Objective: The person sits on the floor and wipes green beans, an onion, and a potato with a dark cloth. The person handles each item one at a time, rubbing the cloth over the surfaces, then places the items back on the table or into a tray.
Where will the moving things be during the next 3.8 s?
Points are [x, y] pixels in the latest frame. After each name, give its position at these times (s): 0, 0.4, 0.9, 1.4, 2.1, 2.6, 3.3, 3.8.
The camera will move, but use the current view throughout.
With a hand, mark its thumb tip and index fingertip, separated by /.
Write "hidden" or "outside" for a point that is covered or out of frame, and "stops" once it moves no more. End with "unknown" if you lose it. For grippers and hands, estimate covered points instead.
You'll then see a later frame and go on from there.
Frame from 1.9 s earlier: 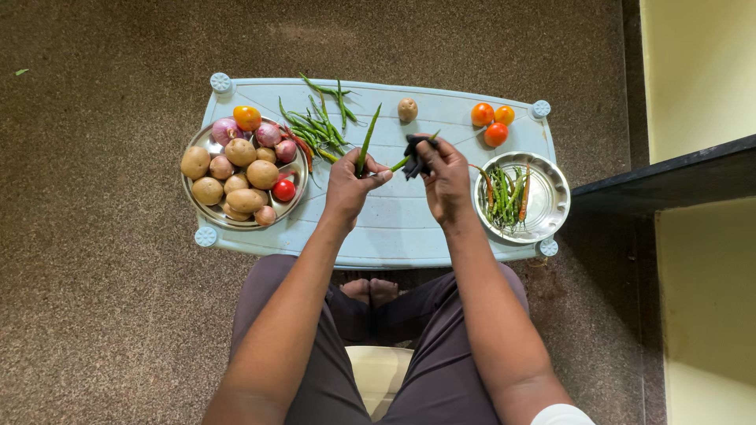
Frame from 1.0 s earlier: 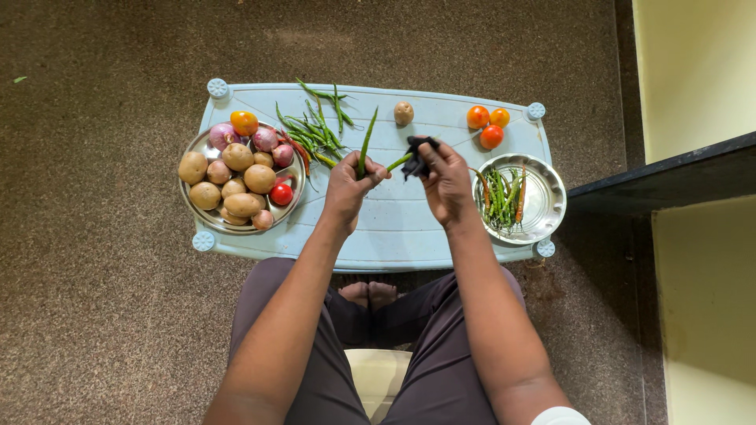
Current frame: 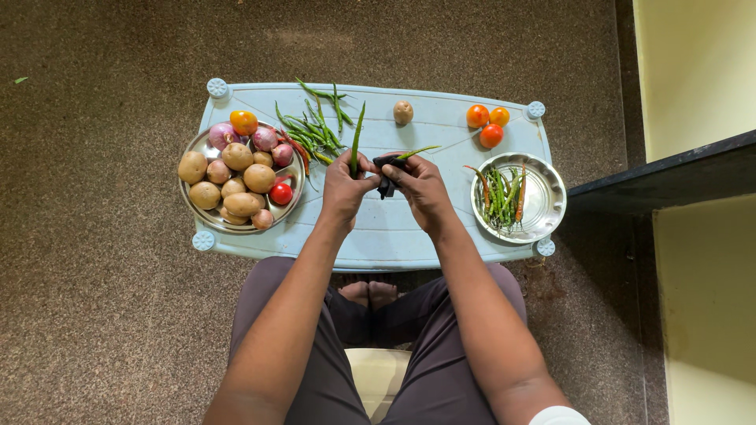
dark cloth: [389, 174] [401, 167] [390, 173] [420, 157] [409, 163] [452, 141] [401, 161] [412, 162]
straight green chili: [357, 139] [360, 140] [356, 137] [370, 142] [369, 142] [379, 155] [482, 192] [494, 192]
slim green chili: [405, 156] [411, 155] [407, 153] [414, 156] [410, 155] [409, 160] [488, 192] [500, 195]
left hand: [382, 181]/[368, 171] [387, 181]/[371, 171] [382, 174]/[371, 167] [389, 173]/[377, 169] [387, 176]/[374, 169] [393, 187]/[392, 179] [486, 198]/[480, 195] [488, 202]/[487, 190]
right hand: [388, 170]/[383, 161] [406, 157]/[400, 151] [392, 166]/[387, 157] [433, 143]/[426, 137] [420, 146]/[410, 144] [465, 126]/[463, 123] [398, 149]/[398, 143] [410, 149]/[410, 145]

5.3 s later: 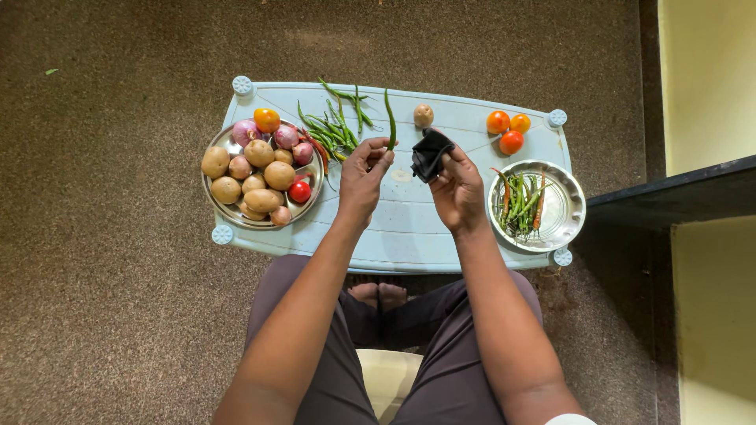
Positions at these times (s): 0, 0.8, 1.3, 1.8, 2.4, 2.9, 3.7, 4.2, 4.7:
dark cloth: [430, 155] [406, 162] [405, 167] [411, 161] [402, 168] [436, 153] [422, 161] [435, 152] [404, 167]
long green chili: [391, 120] [429, 137] [429, 149] [426, 146] [424, 148] [421, 159] [425, 149] stops
left hand: [393, 156]/[394, 144] [397, 170]/[395, 164] [395, 177]/[384, 174] [395, 174]/[388, 165] [391, 172]/[382, 157] [393, 179]/[384, 167] [395, 174]/[384, 162] stops
right hand: [447, 155]/[433, 133] [411, 156]/[405, 149] [414, 156]/[407, 150] [418, 153]/[413, 143] [406, 160]/[400, 152] [448, 140]/[440, 136] [430, 148]/[423, 144] [443, 142]/[436, 135] [407, 160]/[401, 154]

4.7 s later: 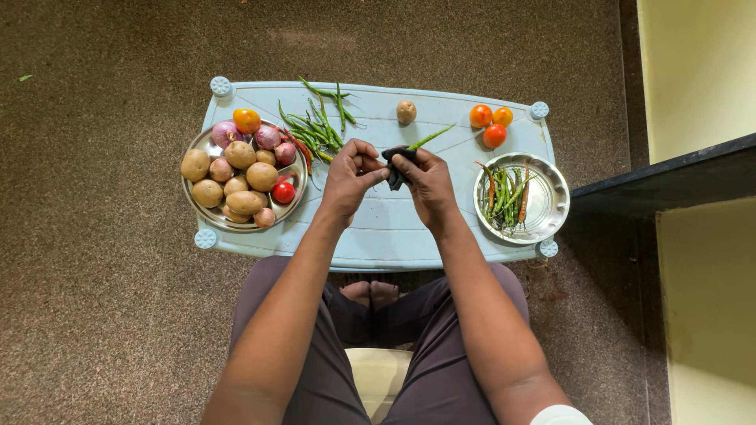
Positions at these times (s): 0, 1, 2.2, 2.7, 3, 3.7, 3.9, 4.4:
dark cloth: [396, 165] [409, 163] [415, 157] [421, 154] [403, 163] [402, 163] [416, 159] [398, 169]
left hand: [387, 173]/[376, 157] [389, 178]/[376, 160] [387, 172]/[387, 158] [394, 172]/[395, 173] [390, 168]/[394, 173] [392, 172]/[389, 172] [395, 177]/[389, 176] [390, 176]/[382, 174]
right hand: [399, 159]/[393, 153] [413, 150]/[404, 147] [429, 140]/[417, 139] [434, 139]/[425, 134] [405, 155]/[399, 146] [405, 153]/[399, 147] [424, 144]/[416, 139] [394, 164]/[388, 159]

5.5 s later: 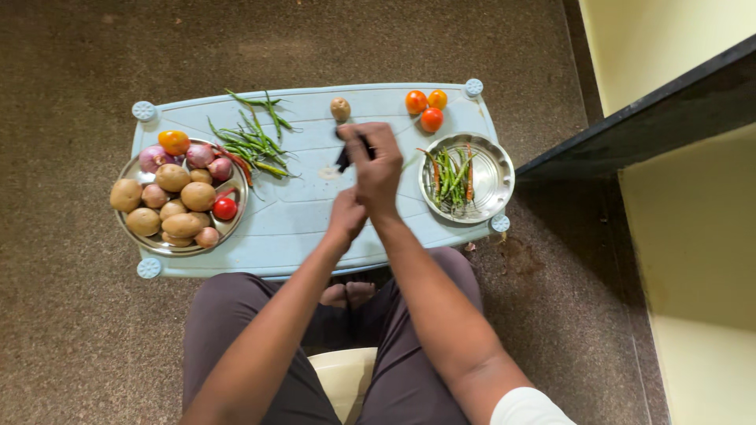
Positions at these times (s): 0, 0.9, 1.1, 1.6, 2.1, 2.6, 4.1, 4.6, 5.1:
dark cloth: [348, 149] [354, 149] [400, 145] [432, 153] [405, 156] [383, 165] [373, 156] [378, 160] [375, 177]
small red onion: [221, 169] [221, 169] [221, 169] [221, 169] [278, 154] [325, 164] [346, 155] [343, 147] [331, 164]
left hand: [374, 201]/[376, 199] [400, 210]/[398, 211] [372, 193]/[369, 190] [278, 140]/[278, 134] [289, 151]/[284, 150] [332, 170]/[320, 155] [363, 159]/[364, 143] [360, 156]/[359, 140] [369, 161]/[368, 158]
right hand: [345, 134]/[346, 130] [349, 134]/[350, 132] [408, 126]/[400, 126] [454, 139]/[435, 136] [427, 150]/[409, 139] [407, 160]/[380, 146] [378, 174]/[368, 153] [383, 169]/[380, 144] [388, 161]/[382, 157]

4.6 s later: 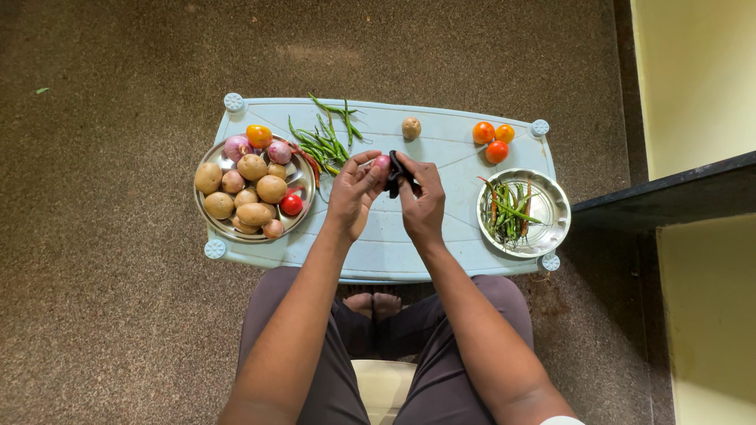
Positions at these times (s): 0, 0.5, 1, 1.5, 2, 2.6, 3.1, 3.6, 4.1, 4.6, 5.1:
dark cloth: [396, 172] [391, 188] [386, 184] [395, 187] [407, 175] [406, 173] [404, 174] [407, 169] [398, 173] [391, 180] [394, 178]
small red onion: [380, 165] [364, 182] [351, 183] [368, 184] [382, 176] [392, 178] [383, 176] [377, 183] [368, 185] [381, 171] [385, 174]
left hand: [377, 168]/[377, 152] [386, 173]/[384, 169] [373, 164]/[374, 172] [384, 173]/[385, 164] [378, 168]/[382, 160] [385, 178]/[390, 160] [376, 169]/[383, 159] [384, 174]/[386, 163] [366, 168]/[378, 159] [378, 169]/[376, 154] [386, 179]/[382, 156]
right hand: [401, 181]/[399, 157] [405, 174]/[399, 169] [392, 184]/[388, 171] [395, 177]/[395, 174] [408, 173]/[407, 157] [410, 179]/[402, 159] [409, 172]/[412, 153] [421, 166]/[420, 157] [406, 173]/[407, 155] [394, 184]/[389, 169] [396, 184]/[392, 169]

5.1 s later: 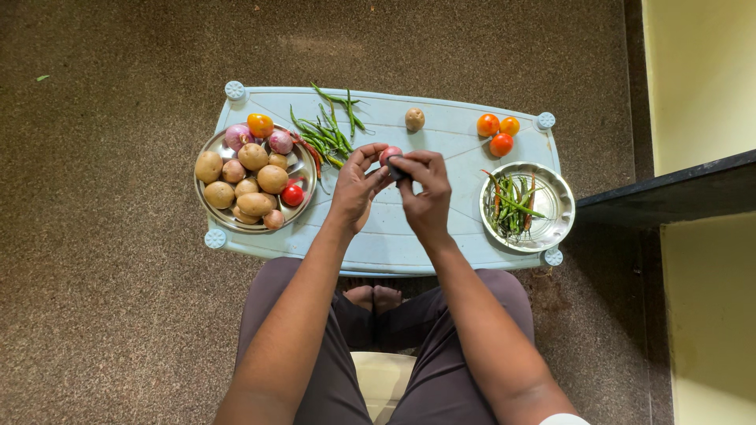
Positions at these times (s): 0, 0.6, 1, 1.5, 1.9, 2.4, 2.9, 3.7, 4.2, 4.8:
dark cloth: [397, 169] [398, 166] [410, 164] [411, 159] [403, 158] [398, 161] [401, 156] stops
left hand: [388, 170]/[385, 147] [389, 170]/[383, 148] [398, 186]/[389, 152] [398, 179]/[392, 154] [397, 175]/[393, 151] [390, 170]/[386, 146] [397, 172]/[394, 146] [388, 167]/[390, 146] stops
right hand: [399, 175]/[394, 159] [404, 176]/[397, 158] [416, 171]/[404, 151] [417, 170]/[404, 149] [408, 172]/[396, 151] [402, 179]/[387, 159] [406, 173]/[397, 152] [411, 170]/[400, 147] [401, 177]/[391, 155] [407, 173]/[396, 153]

